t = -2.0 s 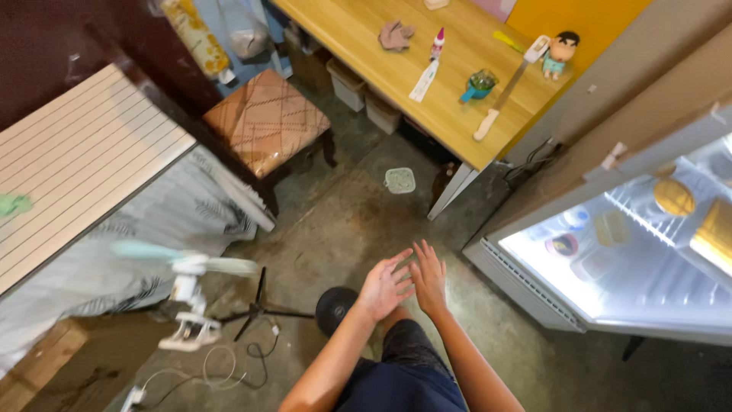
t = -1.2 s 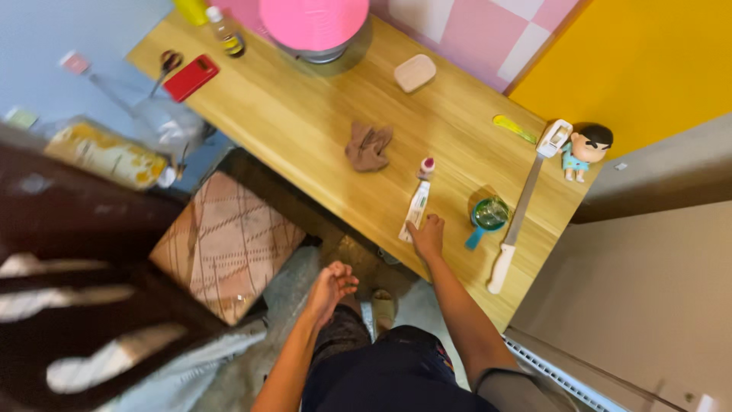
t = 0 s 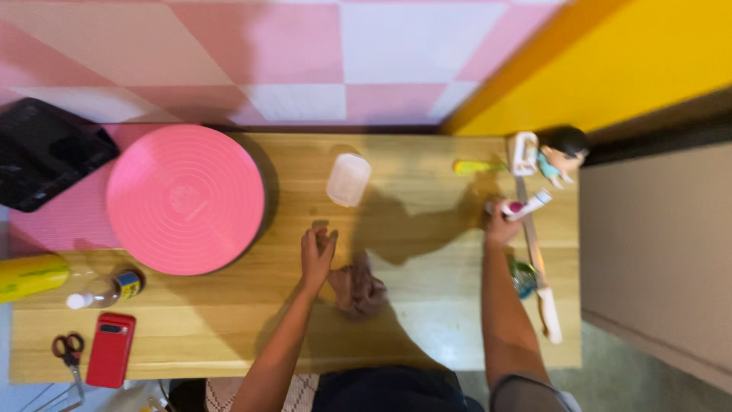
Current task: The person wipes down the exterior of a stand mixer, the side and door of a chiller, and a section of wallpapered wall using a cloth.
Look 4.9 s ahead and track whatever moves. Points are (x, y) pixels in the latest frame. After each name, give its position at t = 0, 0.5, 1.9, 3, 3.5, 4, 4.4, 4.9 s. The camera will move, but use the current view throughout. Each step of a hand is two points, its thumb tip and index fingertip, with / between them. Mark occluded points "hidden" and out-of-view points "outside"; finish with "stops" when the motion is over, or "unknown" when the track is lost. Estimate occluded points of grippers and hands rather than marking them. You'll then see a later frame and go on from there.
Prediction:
small translucent plastic container: (348, 180) (365, 158) outside outside outside outside outside outside
white tube: (528, 206) (502, 186) hidden hidden hidden hidden hidden hidden
small bottle with magenta cap: (509, 208) (509, 161) stops
left hand: (334, 238)/(324, 230) (349, 171)/(344, 171) outside outside outside outside outside outside
right hand: (501, 193)/(511, 196) (480, 182)/(503, 182) outside outside outside outside outside outside

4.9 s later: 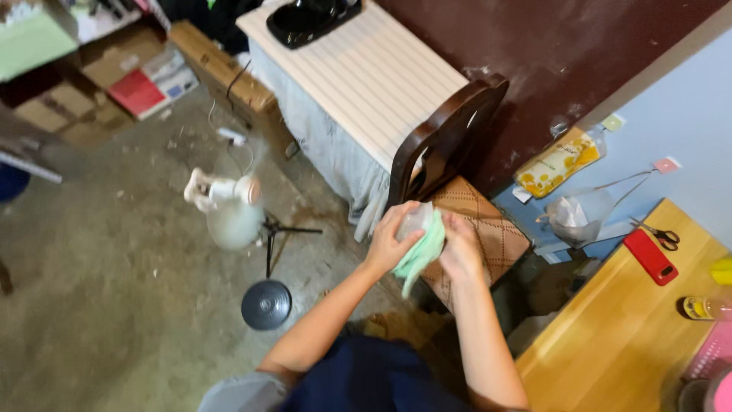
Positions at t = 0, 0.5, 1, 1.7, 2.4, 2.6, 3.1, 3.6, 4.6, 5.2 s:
light green cloth: (421, 252) (535, 262) (555, 305) (90, 333) outside outside outside outside (224, 101) (193, 36)
small translucent plastic container: (416, 222) (427, 243) (481, 305) hidden hidden hidden hidden hidden hidden hidden
left hand: (420, 229)/(413, 203) (419, 229)/(436, 228) (476, 283)/(470, 272) (121, 358)/(74, 345) outside outside outside (22, 112)/(23, 110) (169, 132)/(173, 124) (203, 99)/(202, 75)
right hand: (437, 226)/(442, 220) (563, 267)/(561, 252) (585, 309)/(580, 294) (159, 258)/(140, 257) outside outside outside (55, 127)/(39, 119) (252, 140)/(255, 127) (235, 81)/(251, 75)

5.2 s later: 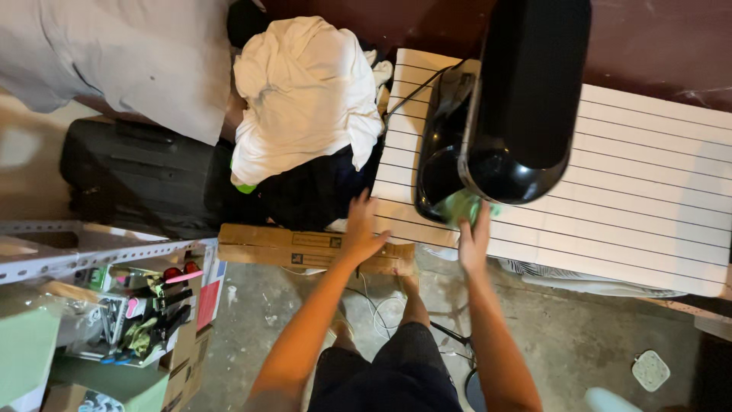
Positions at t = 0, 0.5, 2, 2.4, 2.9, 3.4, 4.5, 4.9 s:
light green cloth: (464, 207) (438, 195) (546, 194) (524, 165) outside (520, 134) (499, 100) (497, 110)
left hand: (389, 233)/(375, 198) (402, 235)/(388, 189) (394, 223)/(381, 178) (446, 155)/(452, 139) (514, 130)/(496, 84) (497, 125)/(486, 80) (513, 127)/(498, 82) (521, 127)/(508, 80)
right hand: (464, 214)/(483, 195) (437, 213)/(435, 210) (540, 208)/(571, 194) (479, 212)/(484, 195) outside (514, 165)/(497, 144) (481, 111)/(492, 91) (491, 123)/(484, 111)

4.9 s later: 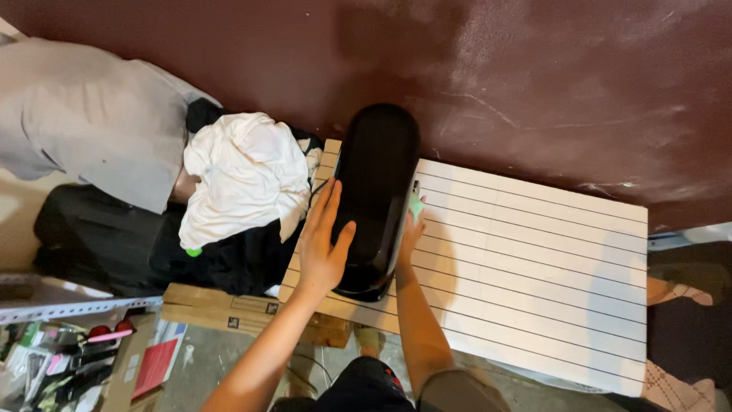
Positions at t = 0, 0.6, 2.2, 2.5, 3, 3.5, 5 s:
light green cloth: (415, 206) (420, 194) (423, 227) (426, 201) (432, 191) (439, 215) outside
left hand: (350, 224)/(336, 184) (350, 228)/(336, 187) (358, 221)/(346, 182) (360, 224)/(347, 183) (359, 225)/(346, 182) (361, 229)/(350, 186) (333, 368)/(333, 374)
right hand: (408, 216)/(405, 205) (415, 192)/(415, 190) (419, 217)/(412, 198) (425, 203)/(418, 195) (436, 211)/(429, 189) (445, 145)/(429, 148) (376, 386)/outside

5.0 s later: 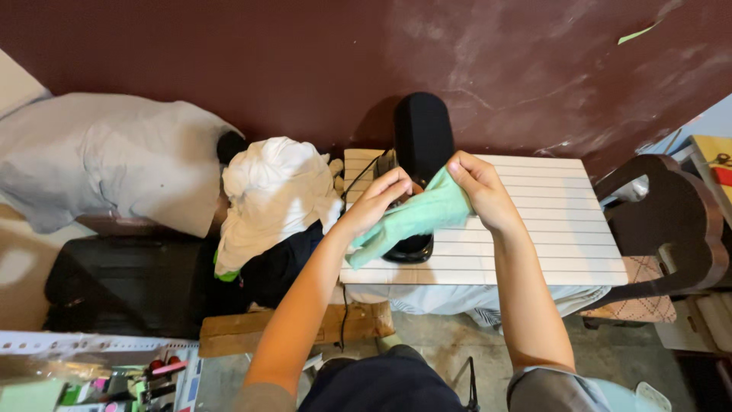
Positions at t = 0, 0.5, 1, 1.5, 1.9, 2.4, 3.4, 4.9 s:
light green cloth: (414, 217) (396, 236) (427, 171) (411, 148) (407, 152) (408, 119) (430, 247) hidden
left hand: (412, 188)/(411, 195) (393, 242)/(401, 227) (439, 153)/(426, 135) (437, 125)/(434, 119) (423, 131)/(424, 129) (429, 96)/(436, 97) (458, 233)/(436, 226) (377, 229)/(383, 227)
right hand: (450, 163)/(451, 182) (430, 174)/(430, 179) (437, 169)/(442, 141) (455, 147)/(461, 119) (458, 138)/(464, 107) (449, 142)/(453, 113) (444, 148)/(447, 119) (415, 202)/(410, 193)

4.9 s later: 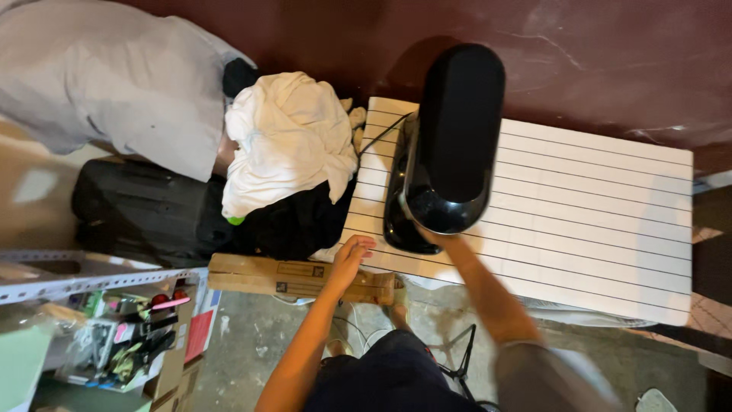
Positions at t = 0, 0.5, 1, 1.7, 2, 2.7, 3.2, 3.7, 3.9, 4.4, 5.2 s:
light green cloth: hidden (397, 184) (445, 224) (445, 133) (440, 194) (445, 144) (450, 95) (575, 228) (541, 189) (433, 224) outside
left hand: (362, 247)/(370, 243) (362, 236)/(363, 225) (354, 214)/(339, 190) (385, 190)/(367, 138) (394, 182)/(375, 131) (394, 199)/(377, 155) (376, 187)/(356, 140) (395, 156)/(385, 110) (404, 167)/(395, 121) (413, 173)/(407, 128) outside
right hand: (416, 214)/(413, 201) (405, 202)/(405, 185) (440, 235)/(448, 223) (444, 140)/(440, 126) (428, 208)/(438, 189) (454, 85)/(435, 84) (454, 102)/(453, 84) (563, 217)/(582, 212) (518, 183)/(541, 174) (432, 237)/(433, 216) outside

